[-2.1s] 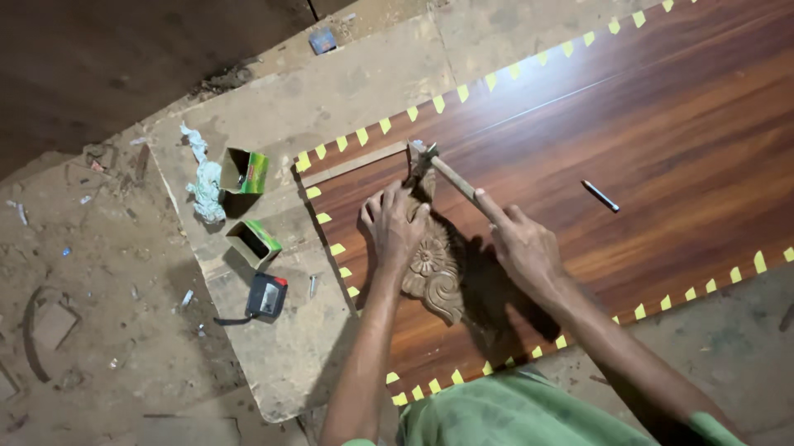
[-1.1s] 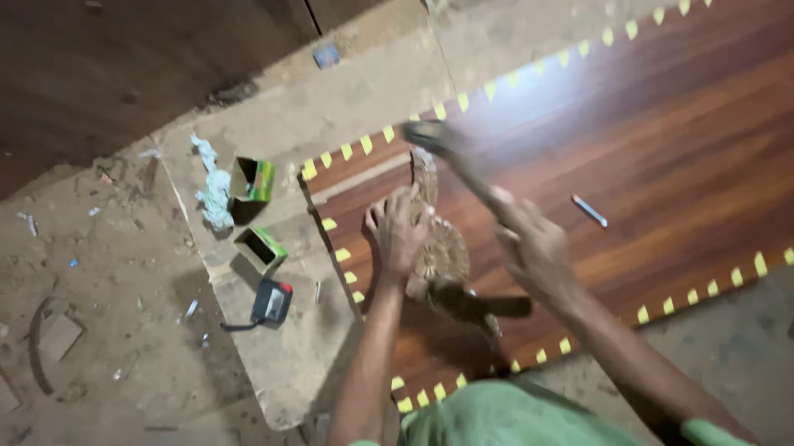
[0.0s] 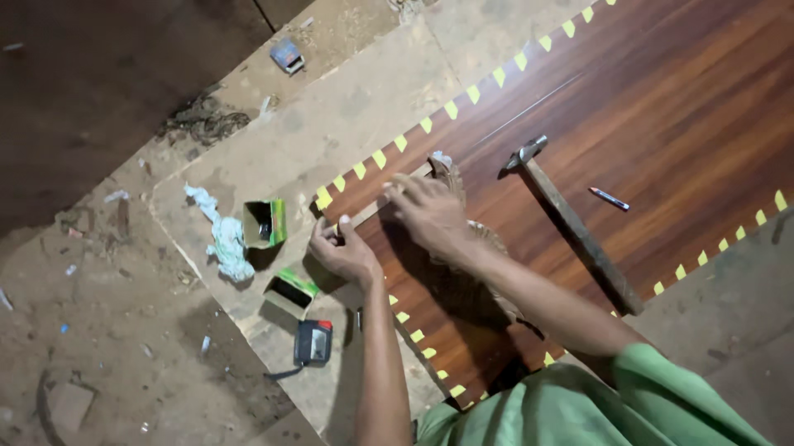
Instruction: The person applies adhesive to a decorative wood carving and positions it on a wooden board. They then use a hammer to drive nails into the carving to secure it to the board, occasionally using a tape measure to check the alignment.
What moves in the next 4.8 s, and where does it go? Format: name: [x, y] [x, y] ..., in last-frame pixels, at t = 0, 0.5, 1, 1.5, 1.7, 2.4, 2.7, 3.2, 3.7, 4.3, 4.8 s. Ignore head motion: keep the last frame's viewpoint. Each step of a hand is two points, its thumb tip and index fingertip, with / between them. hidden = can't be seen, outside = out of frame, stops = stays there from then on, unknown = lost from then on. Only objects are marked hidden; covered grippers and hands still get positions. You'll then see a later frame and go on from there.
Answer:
hammer with wooden handle: [572, 224] [572, 224] [572, 224] [572, 224] [572, 224] [540, 212] [526, 224] [524, 226] [520, 228] [544, 207] [564, 247]
thin wooden strip: [376, 206] [373, 198] [371, 198] [370, 196] [369, 194] [375, 188] [372, 190] [373, 189] [373, 187] [374, 185] [362, 191]
left hand: [345, 218]/[322, 219] [333, 221]/[321, 219] [333, 222]/[319, 222] [331, 221]/[317, 219] [334, 216]/[318, 216] [332, 212]/[315, 210] [330, 211]/[316, 209] [331, 210]/[317, 206] [332, 209]/[318, 203] [334, 207]/[318, 201] [329, 199]/[309, 202]
right hand: [403, 217]/[392, 189] [396, 205]/[379, 184] [392, 205]/[377, 183] [391, 206]/[375, 184] [393, 202]/[376, 181] [535, 204]/[539, 173] [506, 198]/[501, 172] [501, 204]/[495, 179] [502, 199]/[495, 173] [520, 171]/[523, 144] [394, 180]/[367, 169]

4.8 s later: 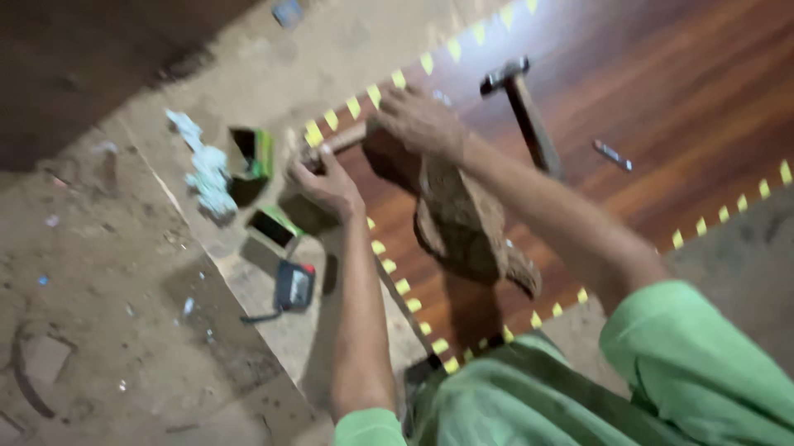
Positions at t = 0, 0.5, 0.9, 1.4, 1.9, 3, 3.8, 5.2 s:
hammer with wooden handle: [528, 121] [528, 121] [528, 121] [528, 121] [543, 174] [571, 221] [523, 256] [614, 238]
thin wooden strip: [356, 134] [447, 339] [459, 323] [458, 322] [463, 306] hidden hidden hidden
left hand: [321, 142]/[300, 143] [410, 350]/[389, 349] [423, 337]/[405, 335] [425, 340]/[403, 336] [428, 332]/[413, 326] [429, 159]/[414, 140] [458, 138]/[444, 107] [451, 138]/[440, 107]
right hand: [390, 125]/[363, 109] [486, 348]/[469, 325] [493, 330]/[484, 312] [494, 327]/[482, 309] [563, 258]/[575, 235] [587, 271]/[596, 228] [555, 290]/[545, 258] [626, 278]/[619, 250]

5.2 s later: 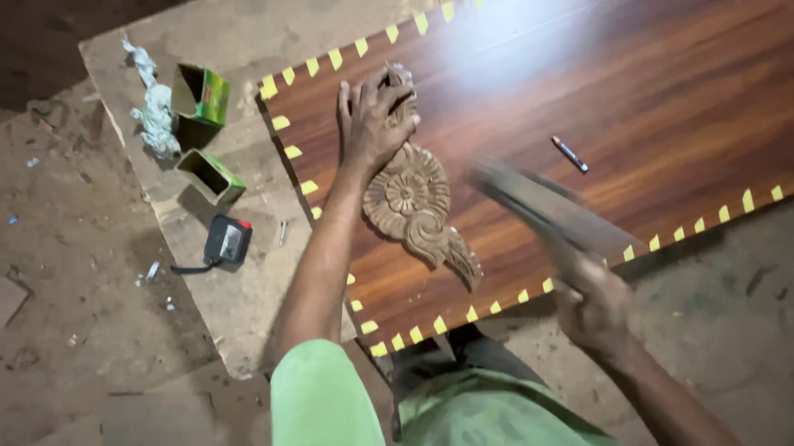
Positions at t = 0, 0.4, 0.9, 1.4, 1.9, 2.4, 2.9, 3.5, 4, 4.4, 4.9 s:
hammer with wooden handle: [552, 233] [507, 235] [450, 247] [449, 270] [440, 259] [456, 273] [445, 247] [483, 235] [496, 199] [512, 171] [512, 200]
left hand: [414, 119]/[407, 86] [418, 115]/[409, 77] [406, 138]/[402, 117] [410, 136]/[407, 117] [409, 136]/[408, 118] [408, 135]/[408, 118] [412, 137]/[408, 116] [399, 141]/[397, 123] [400, 138]/[390, 111] [404, 139]/[401, 113] [405, 141]/[402, 114]
right hand: [564, 280]/[554, 246] [526, 287]/[532, 253] [478, 297]/[470, 257] [461, 319]/[463, 289] [463, 311]/[452, 270] [470, 324]/[472, 289] [451, 283]/[452, 242] [468, 255]/[477, 212] [488, 202]/[442, 179] [436, 204]/[377, 202] [452, 236]/[388, 209]

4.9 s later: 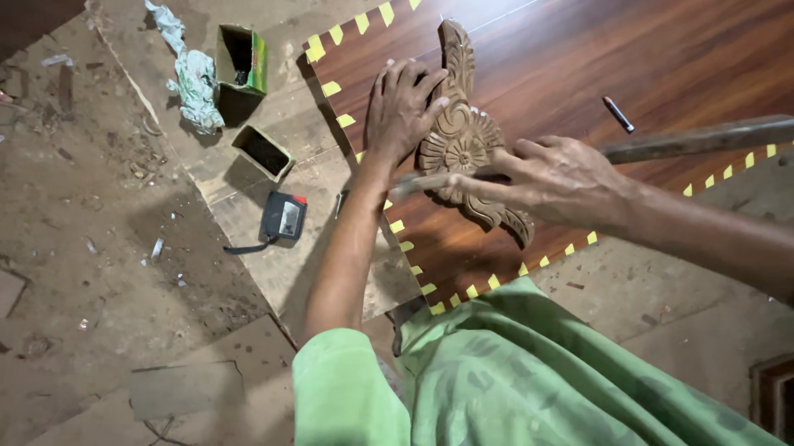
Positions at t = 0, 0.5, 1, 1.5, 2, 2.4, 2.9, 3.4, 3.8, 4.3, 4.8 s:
hammer with wooden handle: [577, 160] [513, 218] [513, 206] [567, 167] [585, 157] [590, 159] [529, 188] [558, 178] [565, 140] [555, 146] [536, 127]
left hand: [446, 100]/[441, 71] [448, 108]/[437, 76] [447, 108]/[439, 76] [454, 101]/[444, 67] [452, 103]/[442, 71] [451, 101]/[441, 67] [444, 103]/[435, 75] [439, 102]/[434, 74] [434, 97]/[431, 80] [428, 99]/[431, 80] [419, 97]/[423, 78]
right hand: [515, 197]/[455, 174] [506, 210]/[511, 177] [504, 225]/[499, 181] [507, 218]/[433, 194] [519, 209]/[461, 183] [543, 162]/[494, 148] [527, 185]/[501, 151] [548, 189]/[513, 167] [539, 174]/[491, 181] [525, 168]/[486, 178] [517, 130]/[485, 104]

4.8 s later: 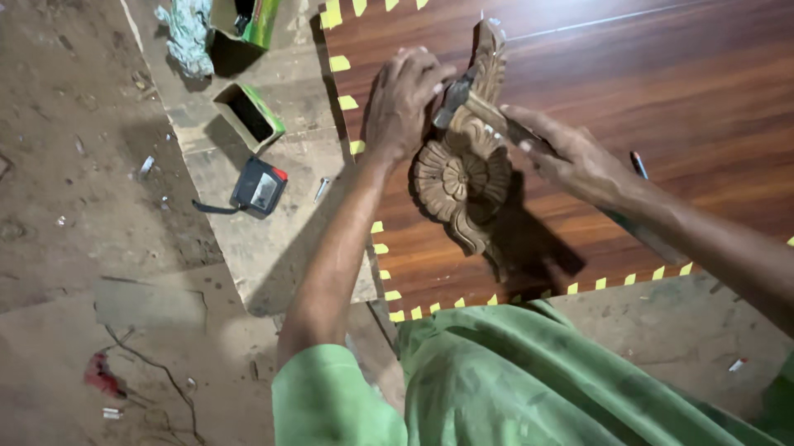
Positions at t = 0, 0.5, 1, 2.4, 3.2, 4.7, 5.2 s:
hammer with wooden handle: [552, 164] [570, 222] [580, 173] [584, 158] [568, 204] [579, 160] [558, 203]
left hand: [439, 92]/[449, 72] [426, 82]/[441, 61] [431, 83]/[444, 64] [410, 64]/[413, 31] [415, 62]/[415, 30] [420, 69]/[418, 36] [424, 69]/[419, 36]
right hand: [531, 161]/[505, 123] [535, 223]/[492, 198] [545, 212]/[489, 209] [518, 159]/[484, 156] [547, 194]/[483, 220] [546, 208]/[488, 213] [535, 197]/[479, 206]

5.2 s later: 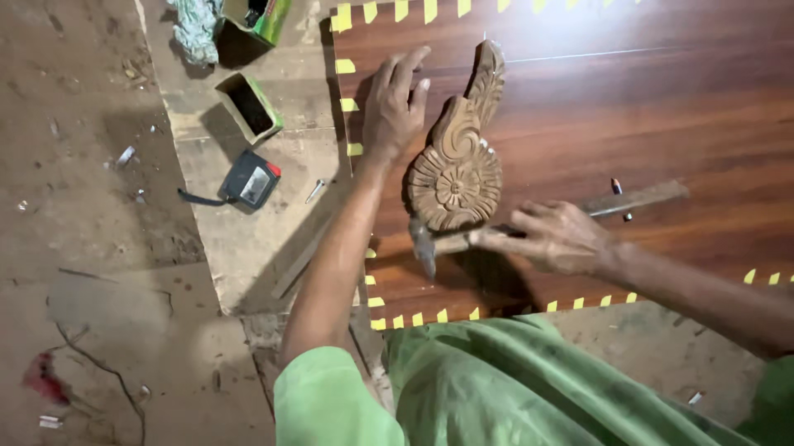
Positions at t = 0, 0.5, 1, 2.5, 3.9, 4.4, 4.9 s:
hammer with wooden handle: [546, 222] [544, 157] [577, 229] [568, 217] [569, 233] [565, 228] [567, 213]
small metal nail: hidden hidden hidden hidden hidden [372, 173] [395, 193]
left hand: [425, 82]/[423, 50] [424, 80]/[425, 52] [427, 192]/[429, 175] outside [242, 8]/outside [369, 182]/[366, 177] [390, 193]/[396, 176]
right hand: [524, 215]/[470, 219] [527, 155]/[506, 125] [570, 209]/[571, 178] [557, 219]/[573, 181] [549, 209]/[570, 181] [547, 207]/[570, 174] [566, 240]/[580, 230]

